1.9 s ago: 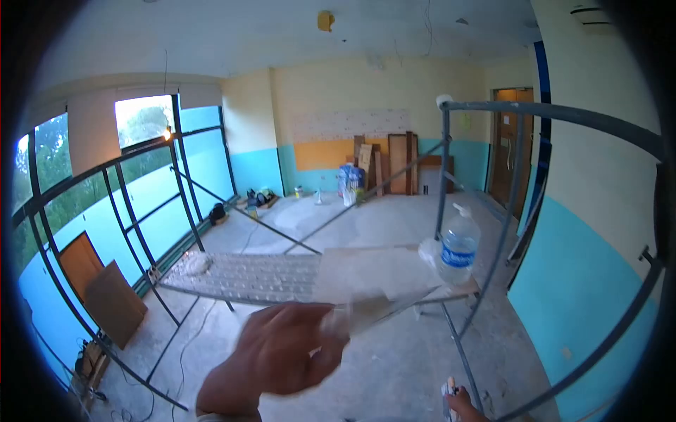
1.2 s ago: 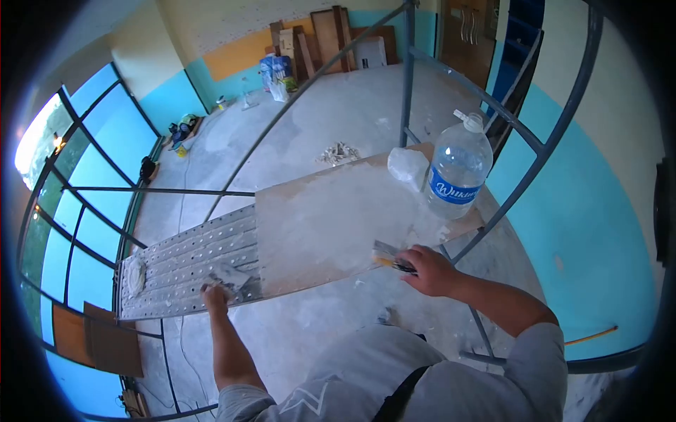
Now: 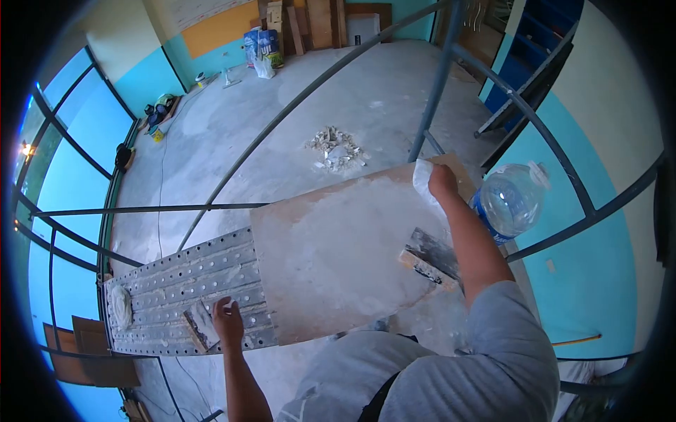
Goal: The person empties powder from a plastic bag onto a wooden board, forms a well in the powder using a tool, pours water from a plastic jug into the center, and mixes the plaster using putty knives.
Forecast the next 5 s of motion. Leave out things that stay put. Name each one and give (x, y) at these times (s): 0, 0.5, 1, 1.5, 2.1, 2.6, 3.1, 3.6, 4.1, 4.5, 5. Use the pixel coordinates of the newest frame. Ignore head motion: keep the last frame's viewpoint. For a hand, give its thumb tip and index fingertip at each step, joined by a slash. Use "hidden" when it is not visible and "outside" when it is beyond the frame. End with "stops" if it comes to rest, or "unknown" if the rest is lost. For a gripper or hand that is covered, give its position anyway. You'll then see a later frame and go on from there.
clear plastic powder bag: (426, 180) (384, 213) (322, 251) (343, 256) (344, 255) (355, 261) (353, 261) (357, 259) (355, 259) (353, 257) (335, 246)
left hand: (234, 304)/(229, 300) (309, 280)/(304, 269) (325, 259)/(311, 241) (330, 272)/(320, 251) (315, 276)/(314, 274) (330, 266)/(328, 260) (320, 264)/(319, 261) (324, 266)/(320, 263) (317, 251)/(315, 248) (318, 253)/(313, 244) (282, 253)/(283, 247)
right hand: (435, 173)/(434, 173) (392, 201)/(395, 197) (346, 253)/(349, 250) (368, 251)/(369, 237) (373, 240)/(375, 239) (378, 236)/(380, 234) (381, 228)/(383, 227) (391, 229)/(392, 229) (402, 229)/(403, 230) (385, 248)/(386, 239) (384, 235)/(389, 228)

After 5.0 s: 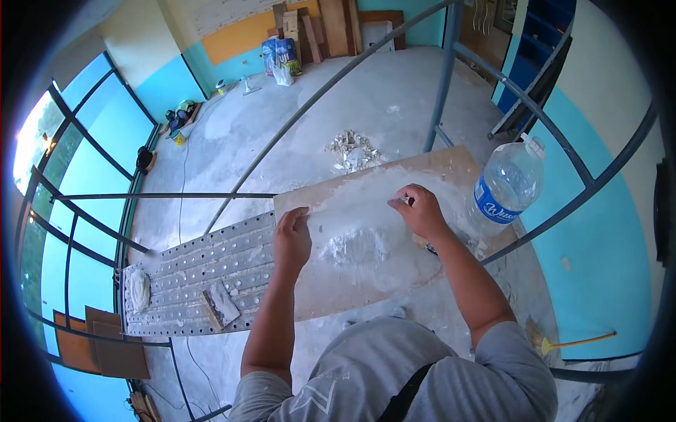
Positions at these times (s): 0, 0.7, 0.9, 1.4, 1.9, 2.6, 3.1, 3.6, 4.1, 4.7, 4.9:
small putty knife with wooden grip: (220, 306) (220, 306) (220, 306) (220, 306) (220, 306) (220, 302) (216, 288) (306, 233) (364, 214) (384, 227) (379, 221)
wide putty knife with wooden grip: (433, 243) (433, 243) (433, 243) (433, 243) (461, 218) (438, 232) (445, 229) (457, 227) (473, 219) (467, 221) (464, 223)
clear plastic powder bag: (351, 215) (366, 234) (384, 229) (367, 256) hidden hidden hidden hidden hidden hidden hidden
left hand: (303, 218)/(304, 213) (364, 240)/(365, 231) (375, 247)/(373, 232) (367, 260)/(362, 252) (392, 243)/(392, 238) (218, 295)/(205, 294) (210, 294)/(208, 289) (306, 252)/(300, 241) (368, 234)/(358, 220) (370, 231)/(372, 222) (369, 220)/(367, 211)
right hand: (395, 203)/(399, 198) (366, 242)/(359, 229) (387, 231)/(390, 219) (376, 261)/(369, 245) (430, 258)/(433, 245) (444, 261)/(452, 248) (445, 253)/(455, 244) (445, 253)/(456, 243) stops

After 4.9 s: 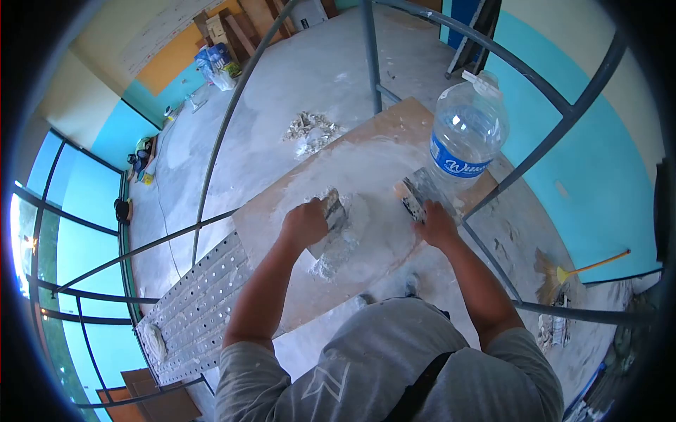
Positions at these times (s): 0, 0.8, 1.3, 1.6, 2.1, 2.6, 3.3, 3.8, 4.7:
small putty knife with wooden grip: (330, 215) (323, 219) (322, 233) (346, 222) (307, 215) (321, 217) (334, 211) (339, 221) (333, 228)
left hand: (317, 218)/(314, 209) (309, 228)/(312, 223) (302, 229)/(302, 231) (323, 218)/(327, 218) (294, 209)/(291, 202) (301, 225)/(308, 217) (323, 230)/(323, 220) (314, 222)/(325, 219) (309, 228)/(321, 224)

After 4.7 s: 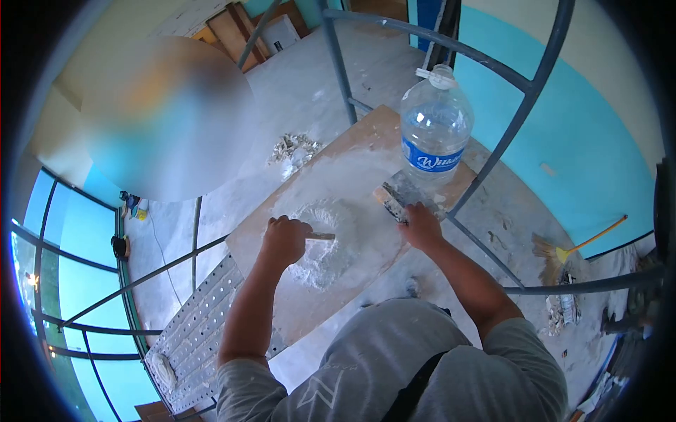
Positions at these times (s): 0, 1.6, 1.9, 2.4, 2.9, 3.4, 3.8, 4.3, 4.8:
clear plastic water jug with blue label: (435, 127) (374, 168) (264, 236) (236, 285) (232, 306) (235, 297) stops
left hand: (296, 240)/(307, 235) (279, 239)/(289, 227) (239, 281)/(281, 267) (218, 303)/(248, 282) (194, 330)/(217, 311) (189, 326)/(211, 308) (185, 324)/(207, 308) (181, 326)/(204, 313) unknown
right hand: (401, 225)/(410, 212) (372, 124)/(409, 84) (240, 227)/(272, 183) (222, 268)/(237, 247) (246, 262)/(257, 249) (263, 254)/(272, 255) (274, 253)/(272, 256) (276, 253)/(272, 260) (278, 256)/(275, 264)

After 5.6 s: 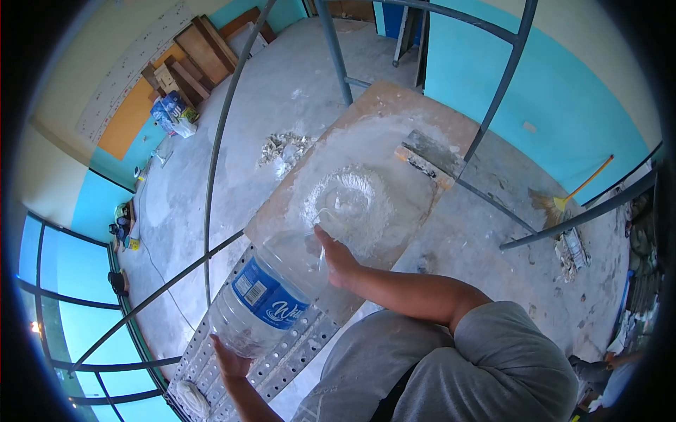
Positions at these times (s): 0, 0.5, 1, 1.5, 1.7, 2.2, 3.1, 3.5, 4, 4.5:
wide putty knife with wooden grip: (429, 159) (429, 159) (429, 159) (429, 159) (429, 159) (429, 159) (429, 159) (431, 156) (432, 156) (408, 174)
clear plastic water jug with blue label: (270, 291) (270, 292) (270, 294) (269, 295) (269, 294) (272, 289) (407, 61) (447, 78) (445, 80) (452, 82)
right hand: (318, 228)/(310, 239) (318, 228)/(311, 241) (318, 230)/(311, 243) (319, 230)/(309, 244) (319, 230)/(309, 243) (317, 224)/(310, 232) (403, 11)/(412, 0) (441, 40)/(451, 36) (441, 39)/(459, 38) (471, 83)/(490, 72)

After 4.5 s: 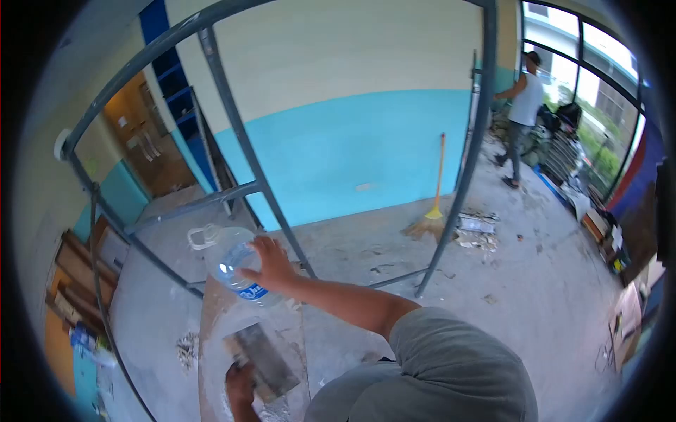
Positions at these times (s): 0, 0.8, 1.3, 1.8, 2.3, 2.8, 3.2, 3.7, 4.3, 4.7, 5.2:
wide putty knife with wooden grip: (261, 362) (205, 391) (219, 377) (210, 394) (220, 405) (268, 420) (262, 412) (270, 405) outside outside outside
left hand: (250, 365)/(248, 362) (210, 407)/(202, 403) (218, 392)/(213, 387) (214, 411)/(209, 407) (221, 420)/(213, 417) outside/(254, 420) outside/(248, 414) (265, 411)/(254, 403) outside outside outside
right hand: (243, 271)/(253, 242) (410, 386)/(422, 380) (422, 382)/(432, 378) (409, 372)/(415, 364) (396, 370)/(405, 362) (404, 376)/(414, 369) (407, 375)/(416, 370) (408, 377)/(418, 372) (411, 377)/(418, 371) (399, 371)/(406, 364) (402, 370)/(410, 363)

